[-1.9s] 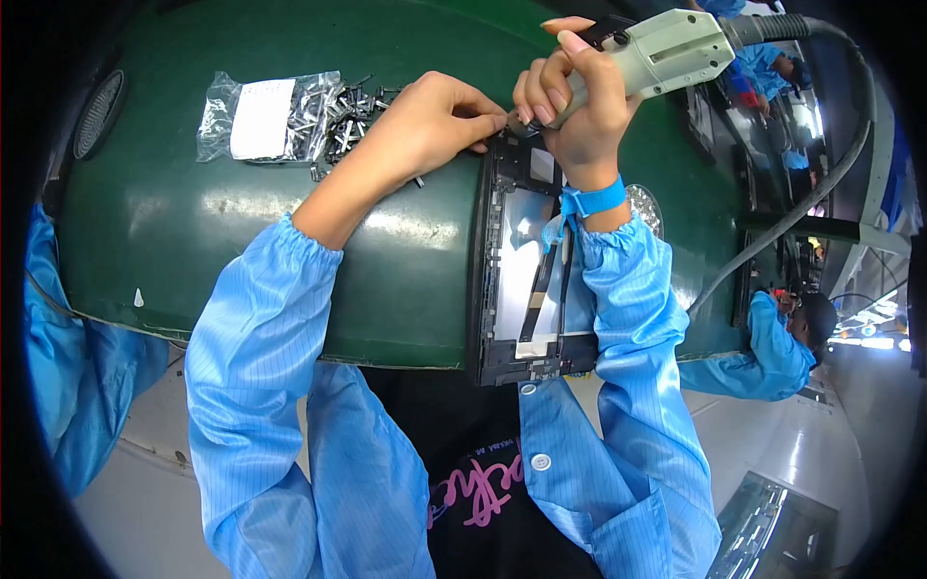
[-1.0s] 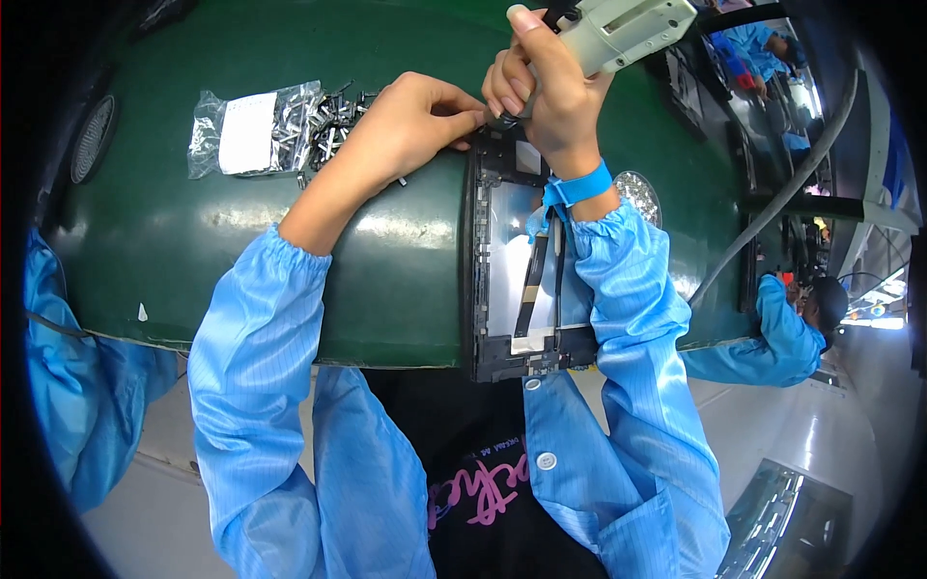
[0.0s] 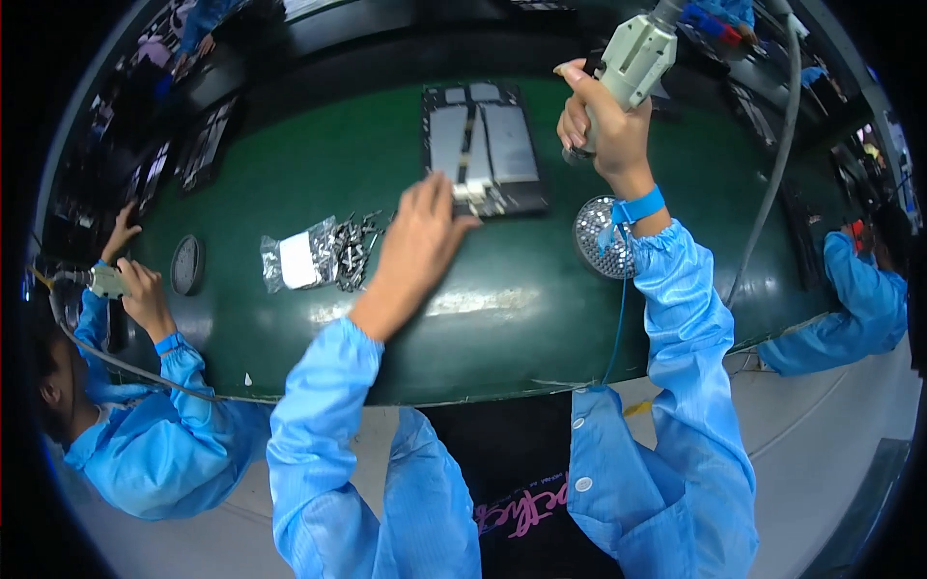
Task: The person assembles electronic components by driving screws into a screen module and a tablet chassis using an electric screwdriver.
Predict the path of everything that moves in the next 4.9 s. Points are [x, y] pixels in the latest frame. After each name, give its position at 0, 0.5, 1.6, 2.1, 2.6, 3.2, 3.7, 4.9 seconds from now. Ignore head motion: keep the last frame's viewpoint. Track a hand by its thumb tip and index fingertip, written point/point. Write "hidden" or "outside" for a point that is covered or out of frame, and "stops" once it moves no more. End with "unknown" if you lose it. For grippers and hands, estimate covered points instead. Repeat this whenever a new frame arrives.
pale green electric screwdriver: [630, 69] [736, 150] [702, 190] [717, 199] [705, 222] [710, 235] [690, 228] [689, 232]
black and silver tablet chassis: [479, 149] [460, 59] [304, 88] stops
left hand: [473, 222]/[449, 180] [446, 103]/[431, 73] [496, 229]/[496, 213] [519, 237]/[520, 228] [577, 295]/[576, 289] [568, 296]/[570, 295] [562, 301]/[568, 297] [561, 300]/[561, 292]
right hand: [571, 71]/[565, 76] [696, 140]/[689, 140] [646, 192]/[637, 187] [661, 193]/[650, 190] [630, 229]/[609, 229] [628, 235]/[612, 245] [619, 238]/[600, 234] [619, 230]/[595, 227]

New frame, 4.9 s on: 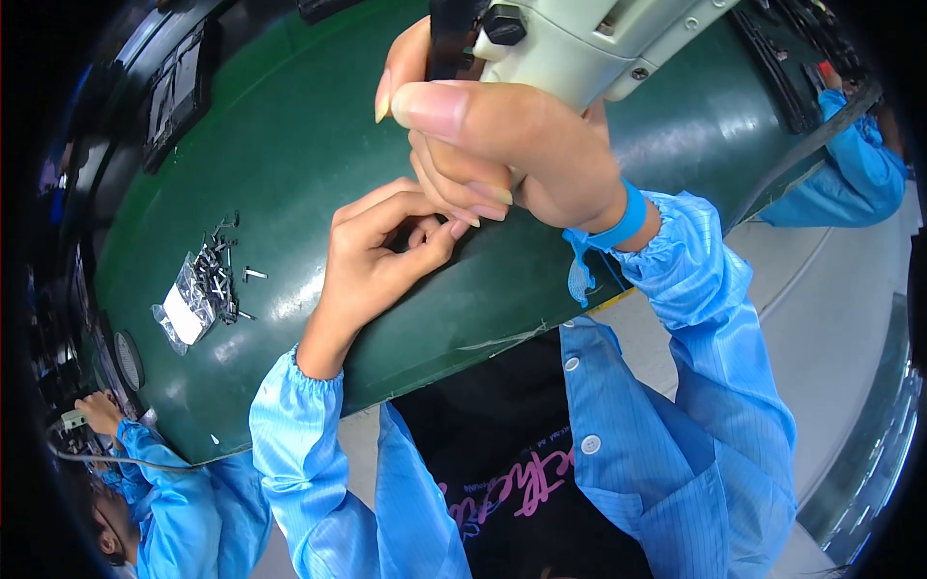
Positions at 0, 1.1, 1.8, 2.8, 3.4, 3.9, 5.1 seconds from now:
pale green electric screwdriver: [579, 36] [627, 10] [569, 9] outside outside outside [189, 21]
black and silver tablet chassis: outside outside outside [377, 261] stops
small metal bracket: hidden hidden hidden hidden [230, 232] [266, 176] [291, 177]
left hand: [453, 231]/[446, 221] [431, 236]/[440, 178] [318, 6]/[282, 39] [310, 323]/[278, 301] [225, 250]/[221, 238] [256, 192]/[261, 179] [277, 192]/[287, 181]
right hand: [410, 92]/[381, 111] [431, 99]/[385, 88] [483, 37]/[468, 20] [546, 13]/[509, 2] [534, 8]/outside [531, 13]/[500, 1] [166, 116]/[173, 123]

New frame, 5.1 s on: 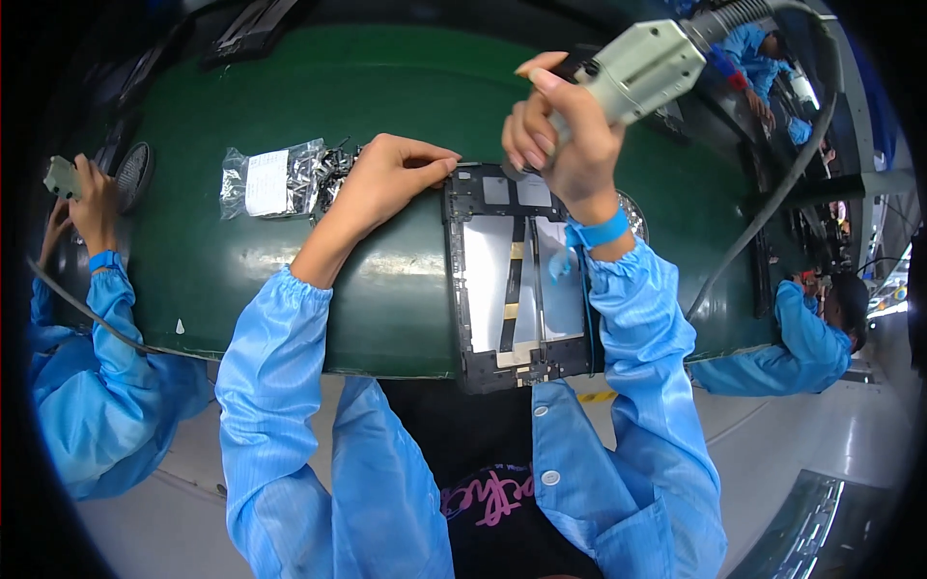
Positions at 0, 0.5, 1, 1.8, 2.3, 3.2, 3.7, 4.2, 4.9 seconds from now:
pale green electric screwdriver: [637, 75] [555, 59] [553, 61] [556, 61] [533, 71] [513, 58] [706, 91] [737, 182] [715, 180]
black and silver tablet chassis: [519, 275] [519, 275] [519, 275] [519, 275] [519, 275] [519, 275] [500, 77] outside [491, 12]
black and silver tablet chassis: hidden hidden hidden hidden hidden [613, 54] [613, 54] [613, 54] [587, 38]
left hand: [453, 164]/[453, 159] [450, 168]/[455, 159] [450, 162]/[454, 158] [451, 164]/[457, 158] [451, 164]/[455, 158] [499, 377]/[488, 308] [468, 151]/[446, 99] [522, 38]/[506, 10] [576, 45]/[561, 39]
right hand: [544, 75]/[525, 75] [478, 69]/[462, 74] [469, 71]/[457, 70] [475, 71]/[461, 68] [451, 66]/[455, 80] [441, 70]/[447, 70] [648, 80]/[640, 68] [702, 163]/[696, 154] [675, 167]/[673, 156]

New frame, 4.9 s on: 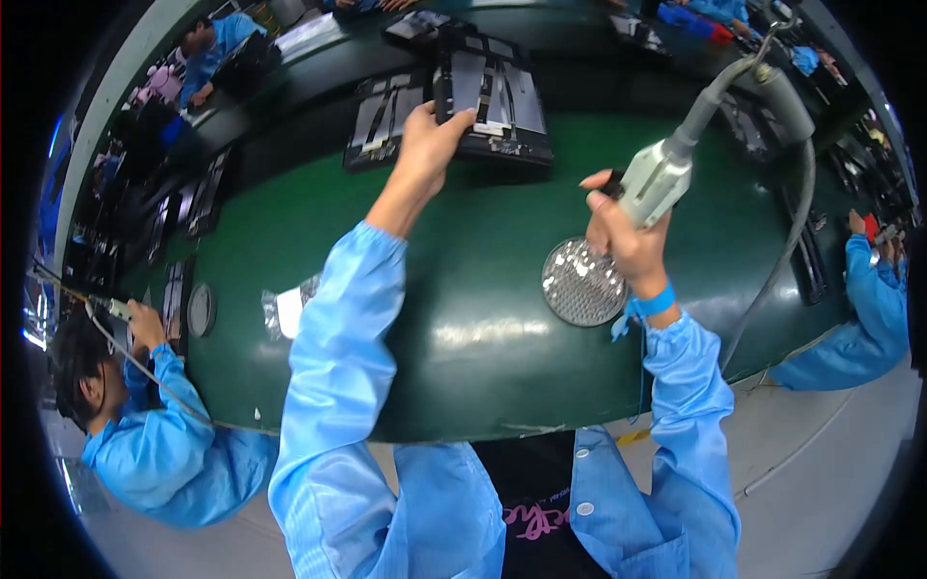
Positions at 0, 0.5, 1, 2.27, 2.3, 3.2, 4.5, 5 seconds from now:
pale green electric screwdriver: [650, 185] [670, 194] [651, 209] [632, 220] [633, 220] [650, 235] [408, 174] [406, 179]
black and silver tablet chassis: [490, 98] [476, 338] stops
small metal bracket: hidden hidden hidden [376, 267] [377, 268] [419, 231] [429, 255] [427, 257]
left hand: [478, 113]/[472, 110] [432, 376]/[410, 358] [367, 286]/[357, 278] [369, 278]/[370, 265] [369, 279]/[371, 266] [411, 236]/[412, 229] [419, 264]/[428, 255] [419, 264]/[428, 255]
right hand: [595, 195]/[591, 184] [612, 203]/[603, 192] [587, 235]/[572, 220] [565, 240]/[550, 235] [565, 240]/[550, 236] [584, 246]/[571, 214] [367, 201]/[370, 204] [369, 207]/[369, 210]

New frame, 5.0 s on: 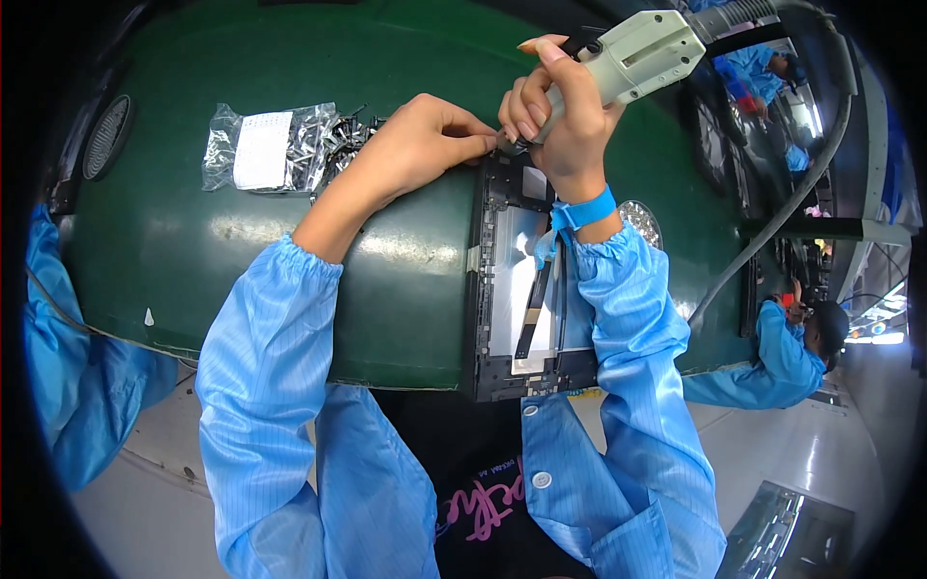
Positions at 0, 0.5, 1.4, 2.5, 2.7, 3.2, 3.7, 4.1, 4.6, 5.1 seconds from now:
pale green electric screwdriver: [634, 61] [626, 49] [623, 50] [747, 171] [746, 195] [731, 239] stops
black and silver tablet chassis: [532, 275] [532, 275] [532, 275] [539, 20] [529, 5] outside stops
left hand: [491, 146]/[493, 141] [489, 145]/[487, 143] [490, 148]/[491, 141] [520, 60]/[508, 30] [522, 45]/[510, 10] [532, 178]/[539, 163] [537, 184]/[542, 167] stops
right hand: [552, 47]/[521, 50] [540, 43]/[517, 26] [530, 43]/[525, 68] [715, 157]/[710, 141] [715, 182]/[710, 170] [693, 227]/[685, 213] [697, 214]/[685, 200] [694, 211]/[681, 192] [697, 211]/[682, 195] [695, 211]/[680, 186]

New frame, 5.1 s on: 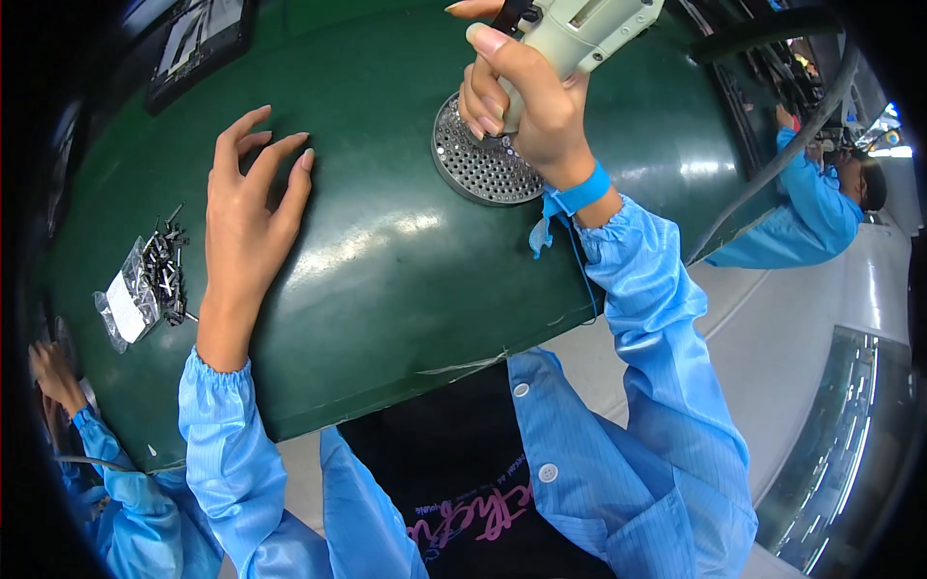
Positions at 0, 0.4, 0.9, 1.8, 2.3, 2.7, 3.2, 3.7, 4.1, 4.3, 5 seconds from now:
pale green electric screwdriver: [587, 29] [606, 16] [560, 47] [621, 28] [617, 29] [618, 31] [603, 32] stops
black and silver tablet chassis: hidden hidden outside [318, 186] [337, 226] stops
small metal bracket: hidden hidden hidden hidden [177, 319] [147, 313] [166, 142] [234, 144] [240, 140] [251, 138] [238, 135]
left hand: [307, 161]/[301, 141] [276, 136]/[276, 118] outside [262, 245]/[271, 245] [178, 320]/[162, 321] [154, 320]/[150, 317] [148, 146]/[177, 147] [212, 150]/[216, 133] [217, 137]/[219, 120] [233, 145]/[233, 129] [226, 131]/[227, 126]
right hand: [488, 34]/[452, 22] [490, 16]/[477, 2] [493, 56]/[486, 32] [526, 36]/[510, 19] [523, 41]/[502, 18] [519, 44]/[497, 23] [505, 50]/[493, 28] [509, 51]/[496, 28] unknown

